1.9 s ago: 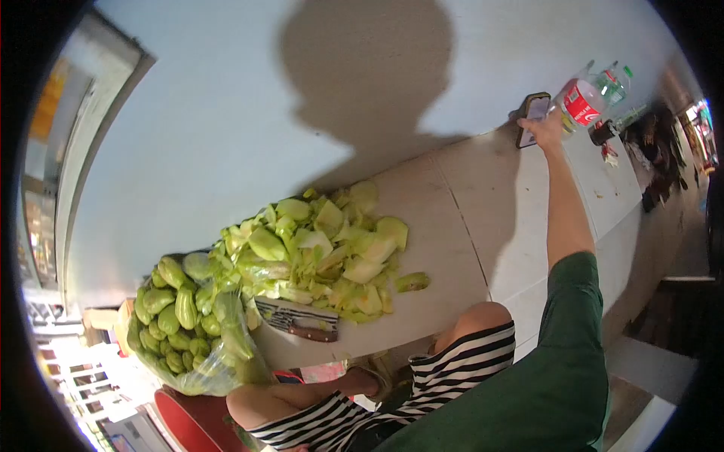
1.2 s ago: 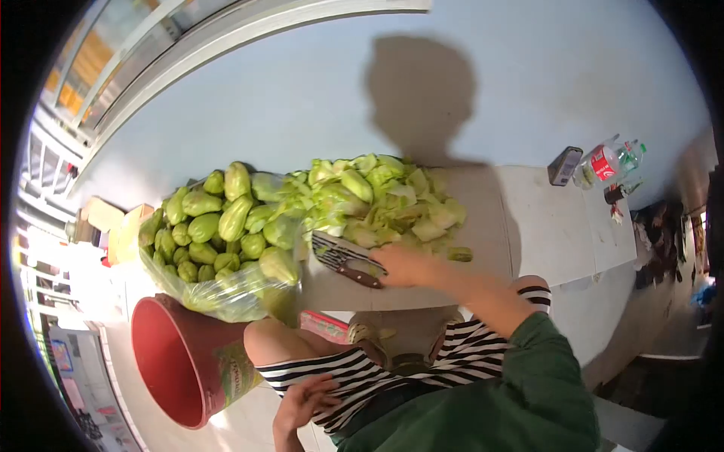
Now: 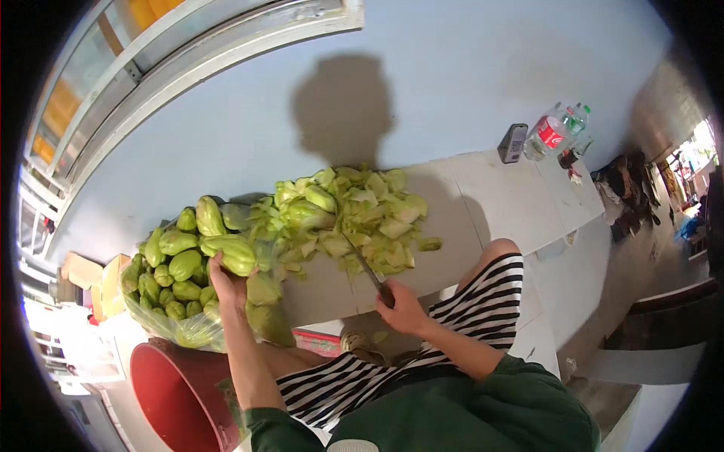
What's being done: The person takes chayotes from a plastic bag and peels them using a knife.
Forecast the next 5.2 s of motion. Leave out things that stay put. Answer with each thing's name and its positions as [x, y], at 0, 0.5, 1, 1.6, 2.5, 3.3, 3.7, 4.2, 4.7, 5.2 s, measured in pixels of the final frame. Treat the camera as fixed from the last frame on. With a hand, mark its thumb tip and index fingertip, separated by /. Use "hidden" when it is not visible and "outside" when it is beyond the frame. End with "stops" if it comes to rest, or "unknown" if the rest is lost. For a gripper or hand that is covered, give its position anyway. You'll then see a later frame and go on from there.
cleaver knife with brown handle: [369, 272] [381, 272] [333, 287] [355, 244] [335, 286] [332, 294] [370, 219] [382, 216] [357, 266] [336, 287]
green chayote: [230, 253] [310, 266] [312, 250] [310, 258] [318, 253] [319, 255] [311, 258] [305, 239] [310, 249] [318, 255]
left hand: [219, 250]/[226, 241] [284, 254]/[305, 244] [285, 249]/[310, 237] [283, 252]/[302, 236] [292, 251]/[313, 240] [295, 252]/[314, 244] [287, 252]/[303, 238] [275, 240]/[297, 226] [280, 237]/[305, 228] [291, 245]/[313, 242]
right hand: [377, 299]/[382, 291] [388, 293]/[400, 286] [355, 286]/[359, 283] [370, 262]/[375, 258] [359, 288]/[363, 282] [356, 296]/[360, 290] [382, 238]/[388, 234] [382, 235]/[396, 241] [378, 278]/[382, 268] [359, 287]/[362, 282]

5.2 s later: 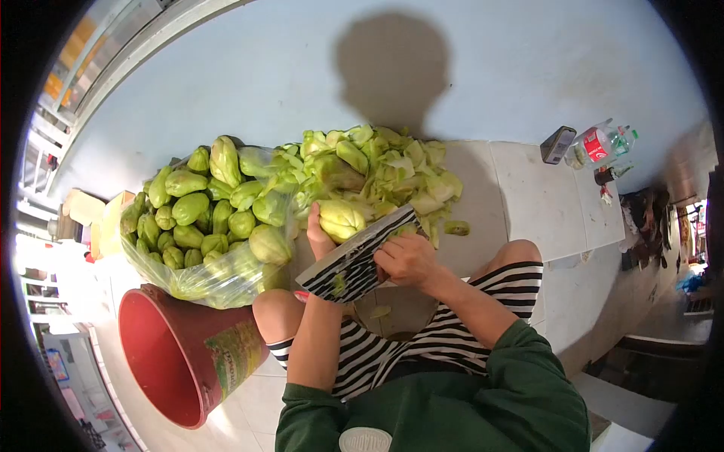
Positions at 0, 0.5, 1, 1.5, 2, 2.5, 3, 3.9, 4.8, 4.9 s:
cleaver knife with brown handle: [356, 259] [355, 257] [355, 257] [388, 216] [397, 197] [361, 252] [372, 237] [364, 253] [374, 224] [368, 246]
green chayote: [343, 220] [342, 217] [342, 217] [341, 218] [333, 214] [344, 214] [340, 208] [345, 212] [355, 230] [350, 208]
left hand: [314, 204]/[341, 205] [315, 198]/[341, 201] [314, 198]/[339, 200] [314, 199]/[336, 196] [302, 199]/[330, 189] [320, 200]/[343, 195] [321, 202]/[339, 193] [322, 201]/[345, 192] [332, 205]/[354, 195] [328, 201]/[351, 193]
right hand: [383, 265]/[388, 260] [383, 262]/[389, 258] [383, 264]/[390, 259] [403, 229]/[409, 226] [410, 233]/[419, 223] [393, 261]/[398, 254] [400, 261]/[412, 249] [398, 272]/[406, 258] [403, 245]/[414, 235] [403, 262]/[413, 252]

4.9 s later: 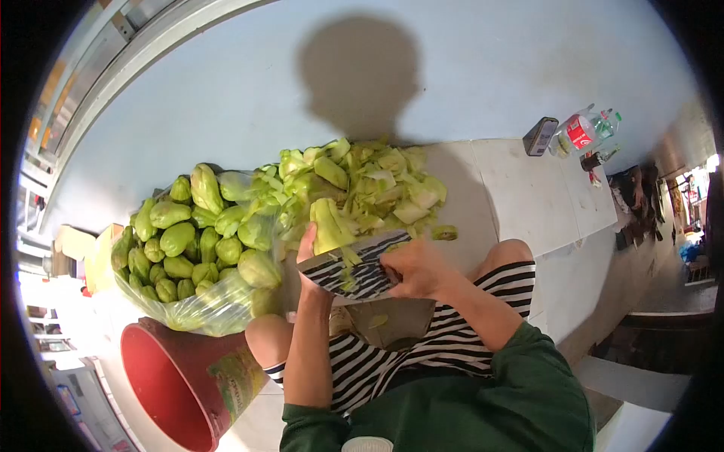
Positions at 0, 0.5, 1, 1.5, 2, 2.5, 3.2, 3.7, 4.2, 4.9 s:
cleaver knife with brown handle: [353, 267] [354, 262] [352, 250] [358, 235] [353, 265] [364, 227] [360, 243] [354, 263] [380, 233] [336, 292]
green chayote: [331, 229] [331, 228] [330, 231] [338, 256] [331, 232] [343, 261] [342, 260] [330, 232] [324, 251] [319, 249]
left hand: [308, 225]/[331, 214] [309, 225]/[332, 215] [308, 227]/[328, 220] [314, 234]/[340, 226] [304, 230]/[331, 218] [323, 234]/[347, 229] [318, 231]/[340, 223] [308, 234]/[330, 222] [294, 231]/[324, 226] [290, 237]/[319, 233]
right hand: [390, 279]/[399, 268] [391, 286]/[398, 271] [384, 270]/[391, 257] [384, 263]/[391, 254] [390, 281]/[397, 269] [389, 254]/[394, 245] [391, 260]/[398, 249] [391, 276]/[394, 267] [386, 260]/[402, 253] [367, 295]/[371, 290]

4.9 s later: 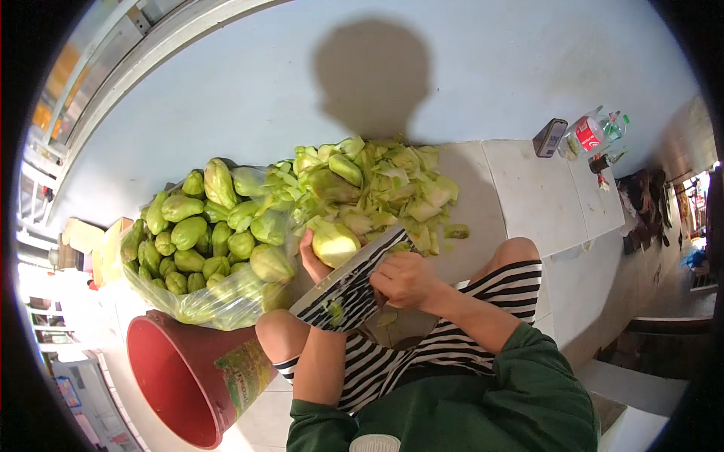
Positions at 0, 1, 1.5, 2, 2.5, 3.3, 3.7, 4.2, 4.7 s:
cleaver knife with brown handle: [351, 285] [362, 268] [370, 251] [371, 250] [363, 262] [379, 225] [369, 257] [374, 241] [379, 236]
green chayote: [335, 243] [335, 238] [334, 249] [333, 249] [338, 231] [335, 245] [337, 236] [348, 260] [333, 245]
left hand: [306, 230]/[335, 227] [312, 234]/[334, 223] [311, 231]/[336, 218] [308, 228]/[333, 211] [312, 228]/[339, 208] [305, 230]/[334, 215] [315, 227]/[345, 216] [321, 232]/[346, 222] [297, 231]/[326, 214]
right hand: [381, 289]/[385, 284] [388, 288]/[394, 276] [391, 284]/[401, 271] [395, 276]/[404, 264] [398, 281]/[403, 271] [399, 256]/[407, 250] [399, 283]/[406, 269] [397, 264]/[405, 254] [395, 258]/[408, 248]

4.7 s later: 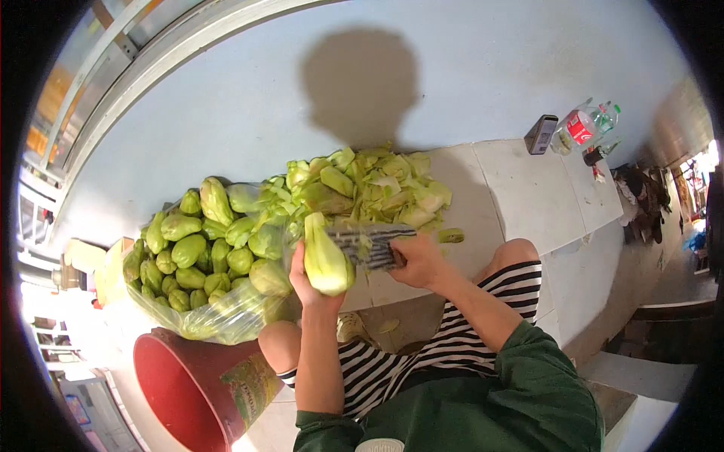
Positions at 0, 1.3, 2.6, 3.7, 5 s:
cleaver knife with brown handle: [371, 246] [361, 264] [364, 256] [373, 241] [363, 271]
green chayote: [327, 258] [315, 256] [336, 270] [318, 255] [324, 250]
left hand: [291, 246]/[318, 227] [289, 254]/[310, 233] [307, 254]/[330, 235] [289, 250]/[310, 228] [302, 254]/[325, 228]
right hand: [388, 267]/[400, 257] [391, 284]/[395, 274] [389, 276]/[396, 265] [393, 267]/[401, 261] [393, 291]/[403, 276]

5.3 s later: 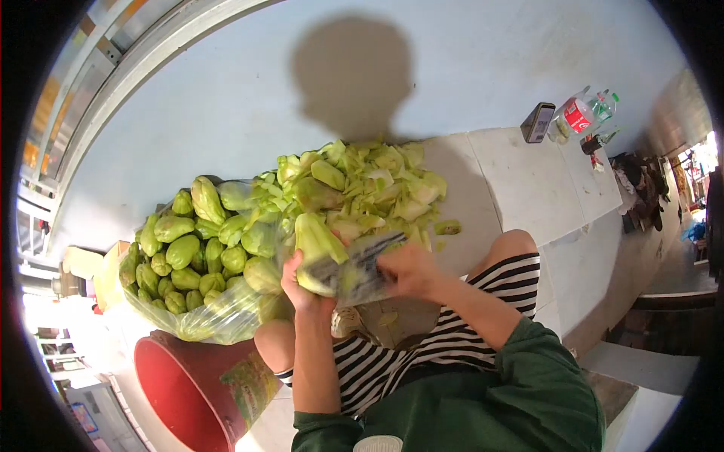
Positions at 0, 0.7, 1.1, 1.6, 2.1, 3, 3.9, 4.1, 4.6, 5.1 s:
cleaver knife with brown handle: [355, 269] [359, 246] [362, 255] [350, 286] [353, 269] [352, 287] [363, 246] [362, 234] [347, 280] [354, 257]
green chayote: [319, 249] [334, 269] [313, 254] [318, 250] [309, 246] [322, 252] [332, 269] [325, 266] [314, 249] [309, 246]
left hand: [295, 253]/[319, 227] [302, 263]/[326, 237] [288, 250]/[310, 226] [291, 247]/[324, 228] [290, 253]/[312, 227] [302, 254]/[323, 231] [308, 258]/[329, 236] [305, 263]/[333, 237] [290, 244]/[317, 226] [290, 242]/[309, 225]
right hand: [386, 288]/[392, 275] [380, 265]/[391, 259] [387, 275]/[392, 261] [380, 288]/[383, 278] [383, 281]/[389, 271] [394, 300]/[397, 287] [387, 264]/[391, 255] [386, 255]/[396, 247] [379, 284]/[384, 277] [385, 275]/[392, 265]

